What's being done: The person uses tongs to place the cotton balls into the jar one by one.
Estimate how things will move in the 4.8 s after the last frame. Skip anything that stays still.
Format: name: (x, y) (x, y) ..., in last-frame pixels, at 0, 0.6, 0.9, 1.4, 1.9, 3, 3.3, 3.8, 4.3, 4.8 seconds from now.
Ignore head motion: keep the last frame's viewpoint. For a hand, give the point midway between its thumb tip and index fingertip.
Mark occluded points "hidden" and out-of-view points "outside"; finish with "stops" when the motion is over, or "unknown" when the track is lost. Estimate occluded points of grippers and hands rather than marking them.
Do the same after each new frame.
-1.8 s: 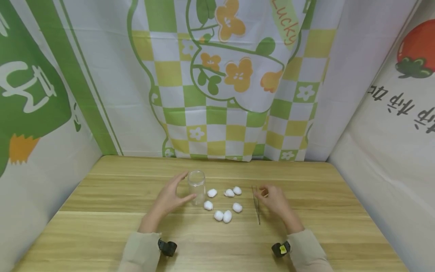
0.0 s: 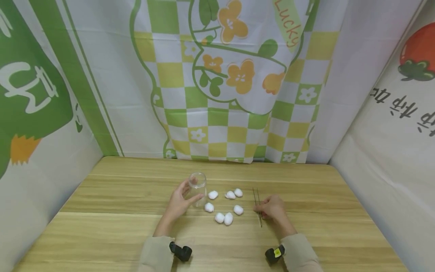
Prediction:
metal tweezers: (258, 208) (259, 207) (259, 204) (258, 199) (256, 196) stops
right hand: (251, 207) (253, 206) (254, 203) (253, 200) (252, 197) (249, 196) (248, 195) (247, 197) (246, 198) (247, 194)

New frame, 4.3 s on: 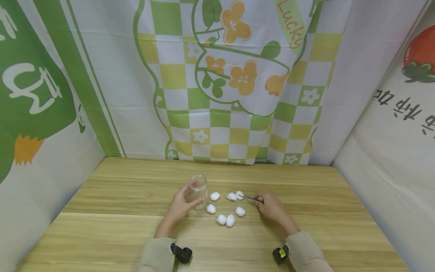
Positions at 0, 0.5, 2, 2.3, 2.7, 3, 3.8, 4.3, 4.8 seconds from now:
metal tweezers: (256, 199) (256, 197) (244, 190) (241, 189) (235, 188) (232, 186) (225, 184) (217, 188) (218, 188)
white cotton ball: (239, 195) (240, 192) (229, 184) (227, 183) (221, 181) (218, 179) (210, 176) (202, 179) (202, 181)
right hand: (248, 200) (249, 196) (239, 190) (237, 189) (233, 188) (230, 186) (222, 184) (215, 187) (215, 189)

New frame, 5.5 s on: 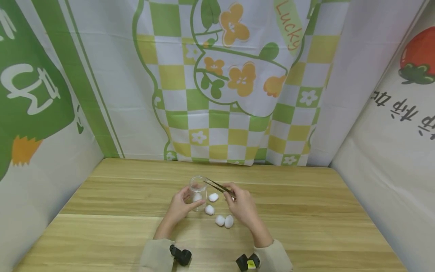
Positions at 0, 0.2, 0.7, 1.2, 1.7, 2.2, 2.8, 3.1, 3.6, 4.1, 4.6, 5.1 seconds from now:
metal tweezers: (220, 188) (222, 187) (230, 187) (236, 186) (240, 188) (244, 189) (246, 194) (247, 197) (246, 198) (245, 200) stops
right hand: (217, 188) (219, 188) (227, 188) (232, 187) (236, 188) (240, 190) (242, 194) (241, 196) (240, 199) (240, 201) stops

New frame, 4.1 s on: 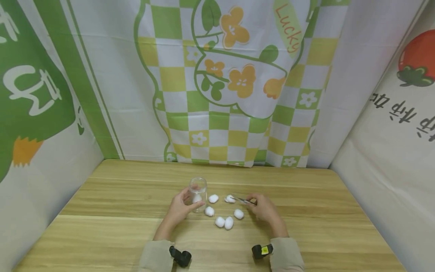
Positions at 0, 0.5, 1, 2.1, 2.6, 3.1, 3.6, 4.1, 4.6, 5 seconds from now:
metal tweezers: (245, 201) (243, 203) (243, 202) (245, 197) (245, 196) (243, 194) (243, 193) (242, 192) (241, 189) (240, 189)
white cotton ball: (230, 199) (230, 199) (229, 199) (231, 194) (230, 192) (230, 189) (229, 188) (229, 186) (227, 184) (226, 183)
right hand: (240, 202) (238, 203) (237, 202) (240, 198) (240, 196) (239, 194) (238, 193) (238, 191) stops

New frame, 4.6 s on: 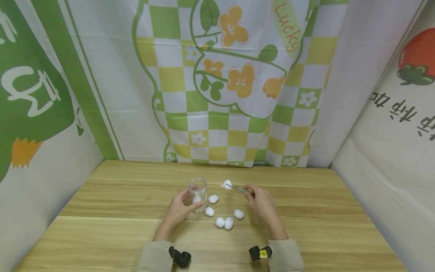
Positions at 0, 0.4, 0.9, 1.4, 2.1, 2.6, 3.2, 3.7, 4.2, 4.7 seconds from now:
metal tweezers: (241, 190) (240, 189) (238, 187) (234, 187) (228, 187) (222, 187) (214, 188) (213, 191) (216, 188) (223, 185)
white cotton ball: (227, 184) (226, 183) (224, 182) (220, 181) (214, 180) (207, 180) (200, 183) (197, 191) (197, 201) (197, 201)
right hand: (237, 191) (236, 190) (235, 188) (231, 188) (226, 188) (220, 187) (213, 189) (210, 191) (214, 189) (221, 187)

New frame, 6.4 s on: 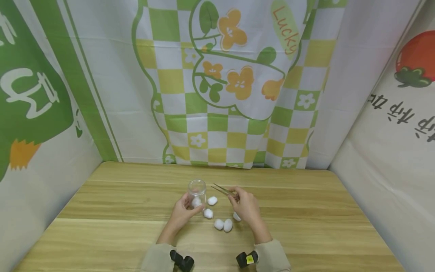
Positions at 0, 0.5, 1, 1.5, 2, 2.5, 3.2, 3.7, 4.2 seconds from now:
metal tweezers: (226, 191) (226, 194) (226, 199) (226, 199) (226, 200) stops
right hand: (222, 192) (223, 195) (222, 198) (222, 199) (223, 201) stops

